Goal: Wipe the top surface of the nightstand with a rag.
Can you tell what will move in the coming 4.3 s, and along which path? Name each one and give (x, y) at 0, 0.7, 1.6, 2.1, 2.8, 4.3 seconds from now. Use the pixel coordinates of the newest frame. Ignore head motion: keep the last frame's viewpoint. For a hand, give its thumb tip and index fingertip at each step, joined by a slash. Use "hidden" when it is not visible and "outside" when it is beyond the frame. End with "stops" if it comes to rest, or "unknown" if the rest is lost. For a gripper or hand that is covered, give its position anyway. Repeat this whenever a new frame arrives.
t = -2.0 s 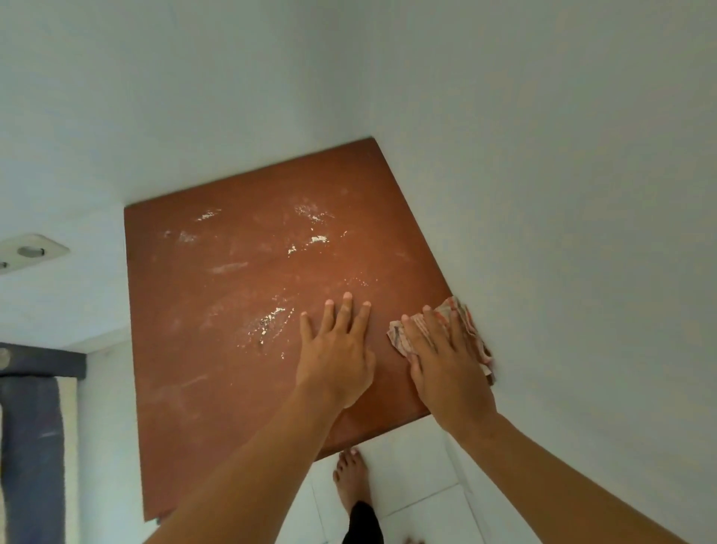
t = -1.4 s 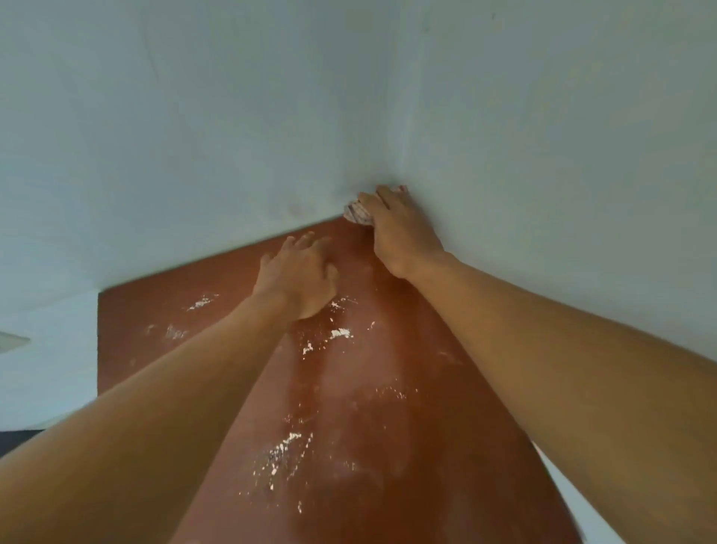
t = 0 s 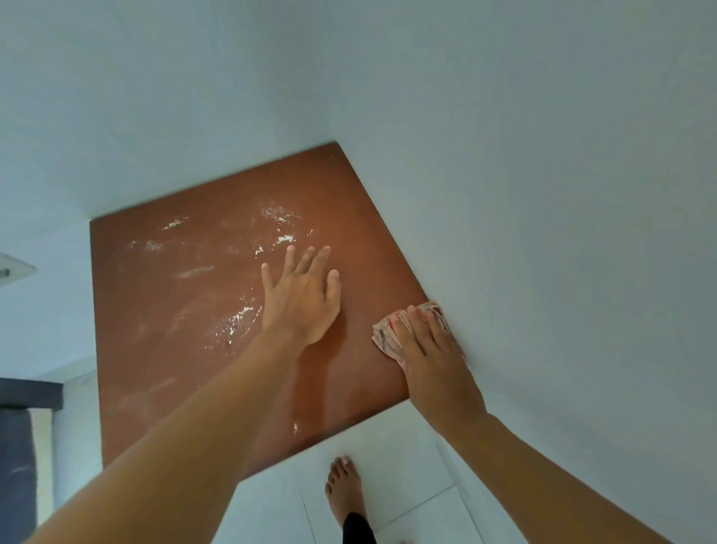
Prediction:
white and orange checked rag: (406, 329) (342, 312) (277, 171) (316, 245) (428, 482) (248, 207)
left hand: (332, 271)/(325, 246) (257, 285)/(251, 262) (230, 203)/(233, 182) (240, 205)/(237, 189) (243, 327)/(241, 298) (198, 220)/(198, 194)
right hand: (414, 359)/(403, 318) (367, 334)/(351, 296) (250, 184)/(257, 163) (288, 265)/(291, 233) (450, 523)/(417, 462) (228, 230)/(229, 201)

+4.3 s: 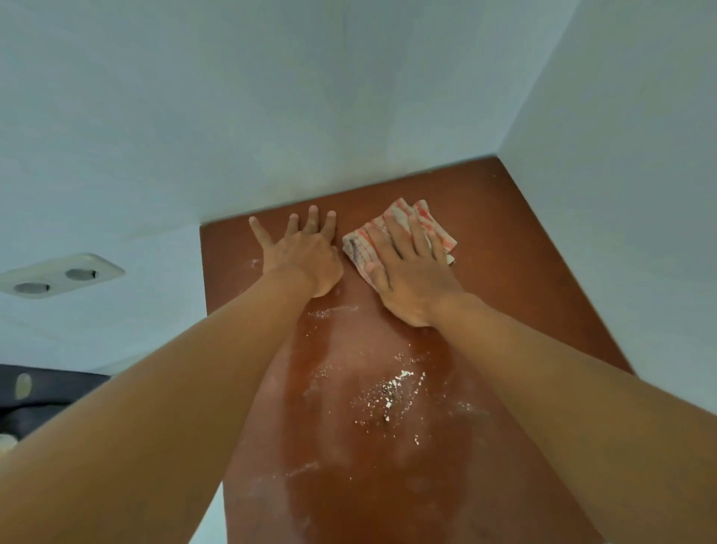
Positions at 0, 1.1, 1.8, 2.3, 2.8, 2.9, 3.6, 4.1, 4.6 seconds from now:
white and orange checked rag: (400, 233) outside (305, 204) (327, 220) (343, 277) (351, 299) outside outside (245, 251)
left hand: (332, 241)/(330, 206) (374, 476)/(358, 418) (273, 249)/(268, 218) (266, 240)/(268, 213) (274, 251)/(269, 228) (277, 276)/(273, 253) (287, 501)/(267, 439) (246, 516)/(229, 451) (210, 309)/(204, 273)
right hand: (373, 260)/(372, 222) outside (315, 224)/(308, 186) (297, 229)/(302, 199) (304, 295)/(309, 253) (311, 320)/(317, 274) outside outside (276, 273)/(248, 222)

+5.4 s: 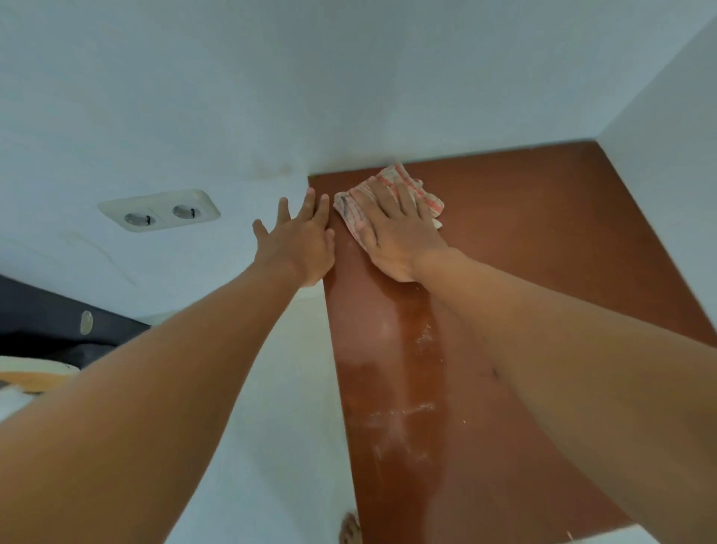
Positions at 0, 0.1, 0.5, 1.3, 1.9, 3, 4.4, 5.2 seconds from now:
white and orange checked rag: (388, 202) (396, 224) (451, 359) outside (368, 246) (344, 192) (411, 524) (395, 377)
left hand: (329, 227)/(322, 191) (331, 232)/(320, 195) (366, 340)/(343, 296) (411, 465)/(373, 403) (329, 291)/(313, 251) (378, 188)/(336, 163) outside/(371, 515) (397, 406)/(354, 362)
right hand: (362, 220)/(359, 187) (372, 247)/(365, 212) (428, 395)/(412, 341) outside (402, 269)/(370, 220) (431, 218)/(425, 190) (536, 502)/(511, 425) (515, 398)/(499, 341)

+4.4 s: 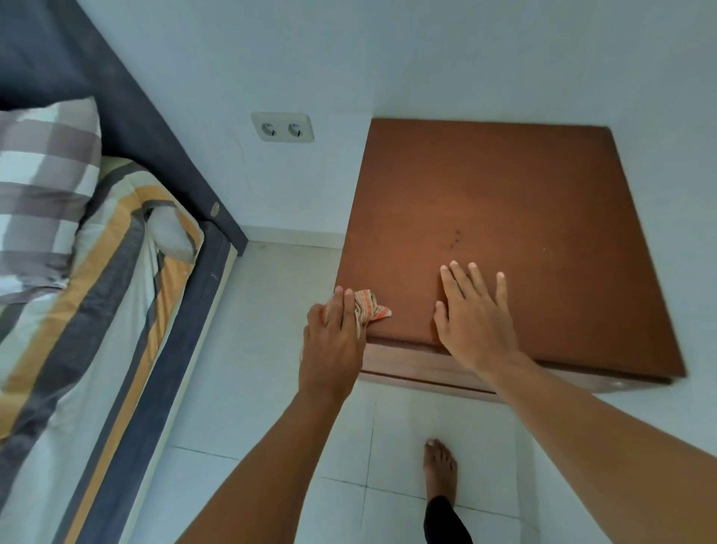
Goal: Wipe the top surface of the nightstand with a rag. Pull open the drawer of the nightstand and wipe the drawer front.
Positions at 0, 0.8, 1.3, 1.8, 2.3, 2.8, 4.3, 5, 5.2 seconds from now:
white and orange checked rag: (364, 310) (379, 213) (382, 231) (359, 338) (451, 383) (530, 403) (458, 375) (465, 372) (459, 386)
left hand: (354, 329)/(343, 300) (372, 219)/(360, 205) (385, 240)/(366, 215) (342, 373)/(337, 333) (454, 383)/(431, 340) (514, 391)/(491, 333) (368, 372)/(356, 320) (375, 368)/(357, 319) (374, 367)/(357, 319)
right hand: (441, 302)/(448, 273) (453, 250)/(457, 220) (443, 227)/(446, 201) (432, 295)/(435, 260) (451, 358)/(435, 368) (562, 378)/(540, 358) (470, 397)/(464, 342) (471, 387)/(466, 338) (429, 382)/(454, 332)

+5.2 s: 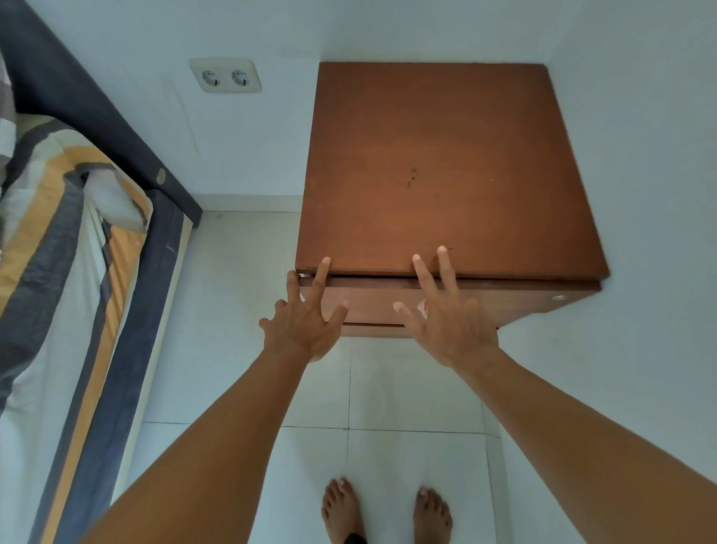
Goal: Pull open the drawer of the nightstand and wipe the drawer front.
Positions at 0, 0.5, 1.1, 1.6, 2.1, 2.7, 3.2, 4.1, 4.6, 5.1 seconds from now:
white and orange checked rag: (423, 307) (421, 317) (412, 299) (325, 308) (370, 312) (503, 310) (551, 309) (386, 297) (401, 300) (497, 302)
wooden drawer with a lock: (446, 302) (446, 306) (450, 311) (439, 314) (449, 312) (444, 313) (444, 313) (456, 316) (442, 324) (438, 328)
left hand: (345, 300)/(325, 258) (341, 298)/(324, 254) (336, 306)/(321, 259) (313, 324)/(311, 287) (342, 322)/(327, 283) (380, 327)/(360, 282) (384, 324)/(359, 281) (353, 336)/(352, 292) (356, 325)/(355, 292) (356, 325)/(356, 292)
right hand: (397, 306)/(416, 260) (393, 305)/(413, 273) (415, 297)/(418, 264) (327, 323)/(331, 284) (372, 324)/(383, 285) (517, 322)/(525, 287) (577, 329)/(581, 294) (400, 312)/(387, 280) (405, 311)/(409, 286) (504, 310)/(507, 285)

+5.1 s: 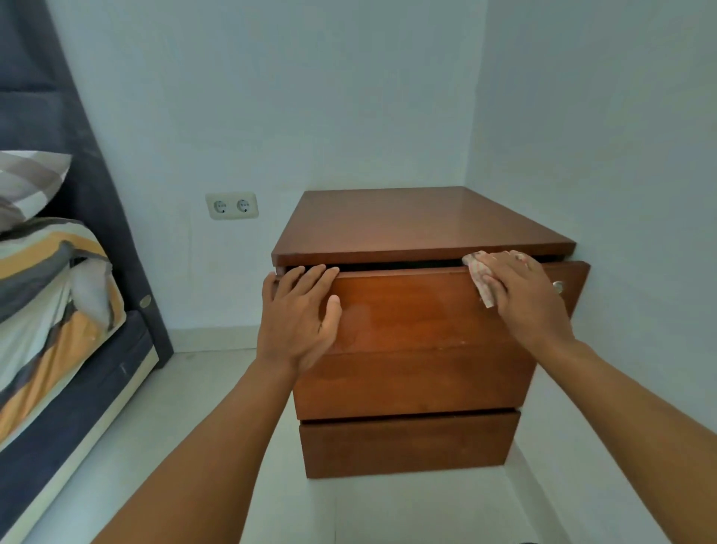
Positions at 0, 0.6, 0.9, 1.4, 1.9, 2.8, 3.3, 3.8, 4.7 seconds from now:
white and orange checked rag: (481, 275) (410, 270) (525, 262) (423, 279) (457, 314) (391, 337) (541, 325) (448, 358) (444, 404)
left hand: (333, 294)/(333, 270) (332, 289)/(332, 269) (334, 291)/(334, 268) (335, 292)/(334, 269) (336, 293)/(335, 269) (339, 298)/(333, 270) (347, 300)/(334, 267) (334, 344)/(311, 297) (326, 366)/(303, 340)
right hand: (490, 274)/(483, 256) (388, 300)/(401, 258) (516, 279)/(518, 257) (426, 311)/(418, 274) (430, 345)/(447, 307) (384, 374)/(376, 336) (518, 347)/(540, 316) (446, 319)/(458, 278) (432, 365)/(445, 334)

